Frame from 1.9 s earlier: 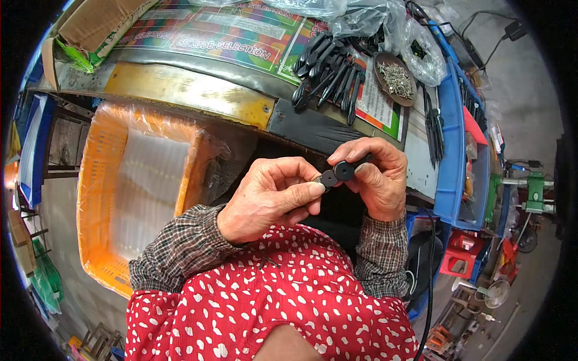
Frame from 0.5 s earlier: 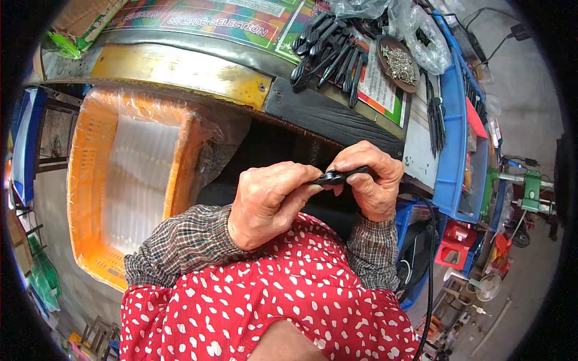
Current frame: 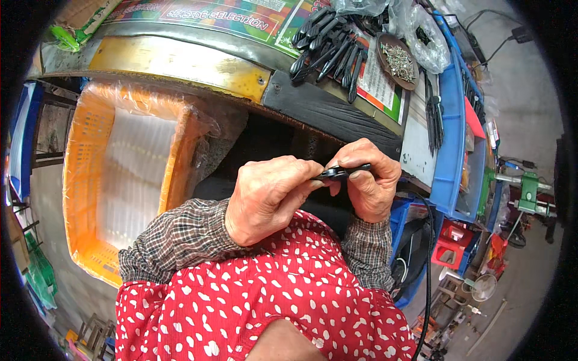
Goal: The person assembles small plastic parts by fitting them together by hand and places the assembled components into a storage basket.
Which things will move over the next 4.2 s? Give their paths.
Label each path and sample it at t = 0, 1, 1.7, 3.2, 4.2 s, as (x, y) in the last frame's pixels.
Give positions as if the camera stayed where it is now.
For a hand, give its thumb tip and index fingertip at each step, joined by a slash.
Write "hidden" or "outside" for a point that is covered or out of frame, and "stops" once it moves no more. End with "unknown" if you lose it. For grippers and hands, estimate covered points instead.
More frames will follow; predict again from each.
short black plastic arm with round hinge end: (350, 171) (343, 168) (343, 174) (335, 178) (343, 179)
right hand: (355, 178)/(340, 161) (353, 170)/(338, 156) (349, 179)/(341, 165) (336, 177)/(333, 167) (350, 184)/(341, 171)

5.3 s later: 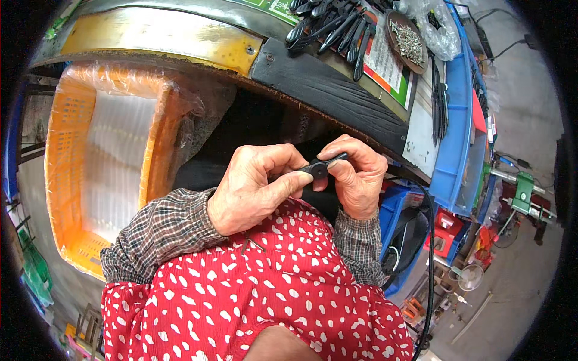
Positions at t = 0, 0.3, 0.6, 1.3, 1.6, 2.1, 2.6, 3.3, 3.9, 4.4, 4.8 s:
long black plastic arm with round hinge end: (307, 170) (304, 165) (301, 164) (308, 157) (324, 152) (310, 142) (310, 141) (318, 128) (322, 134) (319, 141) (318, 140)
short black plastic arm with round hinge end: (329, 164) (321, 159) (317, 157) (326, 152) (346, 146) (330, 135) (330, 135) (337, 118) (341, 123) stops
small silver screw: hidden hidden hidden hidden hidden hidden (374, 92) (403, 91) (362, 135) (335, 143) hidden
left hand: (306, 178)/(305, 178) (303, 172)/(301, 178) (301, 171)/(298, 177) (308, 165)/(306, 171) (322, 163)/(320, 160) (310, 151)/(308, 153) (310, 150)/(307, 151) (319, 136)/(314, 138) (324, 142)/(321, 143) (322, 152)/(318, 148) (313, 152)/(312, 140)
right hand: (327, 161)/(323, 152) (323, 155)/(317, 149) (319, 152)/(312, 150) (326, 150)/(320, 143) (380, 130)/(384, 111) (388, 106)/(387, 97) (384, 97)/(387, 93) (406, 96)/(413, 95) (365, 139)/(378, 132) (331, 152)/(350, 144) (329, 146)/(347, 142)

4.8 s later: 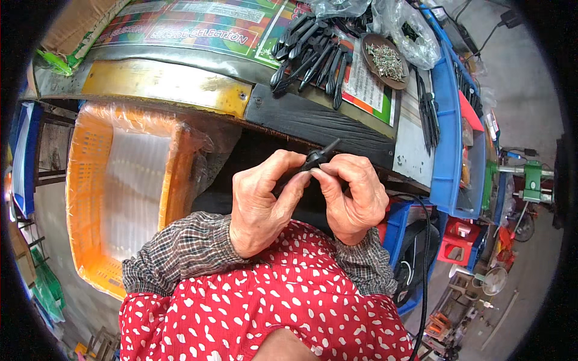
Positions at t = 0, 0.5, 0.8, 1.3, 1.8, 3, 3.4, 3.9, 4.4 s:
long black plastic arm with round hinge end: (307, 165) (309, 167) (309, 169) (307, 168) (308, 175) (308, 143) stops
short black plastic arm with round hinge end: (325, 152) (329, 152) (329, 154) (327, 154) (324, 166) (330, 131) stops
left hand: (304, 176)/(302, 166) (309, 178)/(309, 174) (309, 179)/(309, 175) (308, 176)/(308, 172) (309, 183)/(310, 181) (305, 151)/(311, 130) stops
right hand: (316, 169)/(329, 163) (318, 162)/(320, 150) (317, 162)/(316, 160) (316, 161)/(315, 158) (329, 154)/(322, 149) (427, 51)/(426, 52) (403, 39)/(405, 35) (406, 37)/(406, 36) (421, 42)/(420, 42)

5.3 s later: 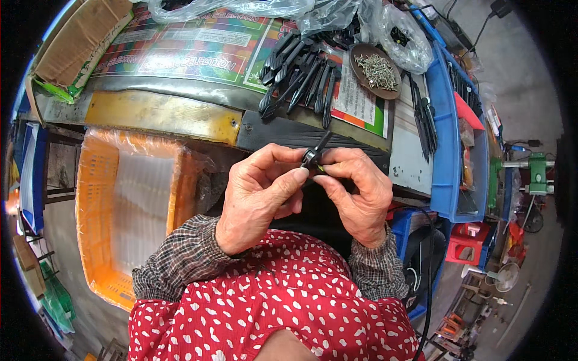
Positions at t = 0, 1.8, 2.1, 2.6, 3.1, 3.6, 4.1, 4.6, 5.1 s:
long black plastic arm with round hinge end: (305, 163) (306, 174) stops
short black plastic arm with round hinge end: (319, 147) (319, 157) stops
left hand: (300, 172)/(305, 158) (302, 185)/(307, 165) (300, 189)/(306, 166) stops
right hand: (321, 175)/(330, 169) (310, 189)/(327, 162) (308, 189)/(329, 163) (309, 186)/(332, 164) (311, 183)/(332, 166) (312, 178)/(330, 167) (310, 177)/(329, 162) (310, 183)/(335, 162) (308, 185)/(329, 163)

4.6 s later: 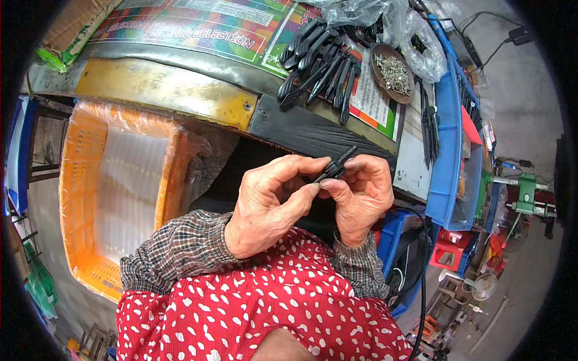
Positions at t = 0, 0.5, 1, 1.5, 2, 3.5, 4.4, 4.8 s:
long black plastic arm with round hinge end: (321, 177) (319, 176) (319, 177) (320, 180) (313, 190) (317, 180) (328, 186) (333, 189)
short black plastic arm with round hinge end: (341, 160) (338, 158) (338, 158) (341, 165) (345, 179) (337, 163) (346, 169) (351, 175)
small round black knob: (339, 172) (334, 173) (335, 173) (337, 179) (336, 191) (333, 177) (345, 186) (350, 189)
left hand: (313, 189)/(324, 163) (310, 190)/(321, 165) (313, 189)/(323, 165) (312, 191)/(326, 169) (303, 193)/(325, 178) (310, 190)/(323, 171) (323, 197)/(333, 177) (325, 201)/(335, 180)
right hand: (323, 181)/(349, 161) (320, 183)/(342, 162) (329, 184)/(344, 163) (331, 185)/(356, 160) (330, 188)/(361, 158) (324, 184)/(344, 168) (335, 194)/(357, 175) (339, 197)/(360, 180)

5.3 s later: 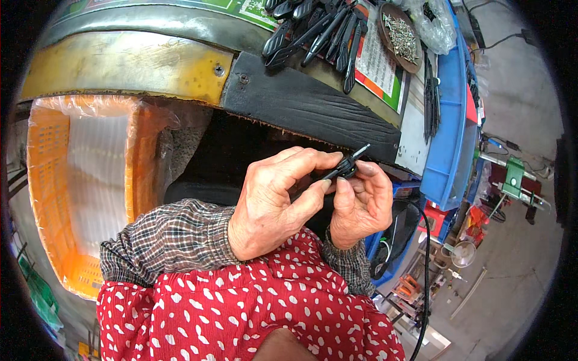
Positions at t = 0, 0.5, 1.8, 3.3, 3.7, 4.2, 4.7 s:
long black plastic arm with round hinge end: (329, 174) (329, 174) (339, 185) (328, 183) (323, 177) (319, 180) (312, 179)
short black plastic arm with round hinge end: (354, 157) (354, 156) (365, 166) (355, 164) (351, 159) (346, 160) (339, 159)
small round black knob: (350, 171) (349, 170) (357, 179) (349, 185) (345, 177) (338, 176) (333, 177)
left hand: (320, 184)/(335, 156) (319, 182)/(336, 156) (328, 195)/(345, 166) (317, 198)/(328, 170) (313, 194)/(327, 164) (308, 198)/(323, 167) (305, 198)/(317, 166)
right hand: (336, 179)/(362, 161) (336, 177)/(360, 161) (350, 182)/(371, 165) (350, 200)/(370, 127) (336, 196)/(375, 121) (319, 181)/(340, 172) (316, 186)/(336, 170)

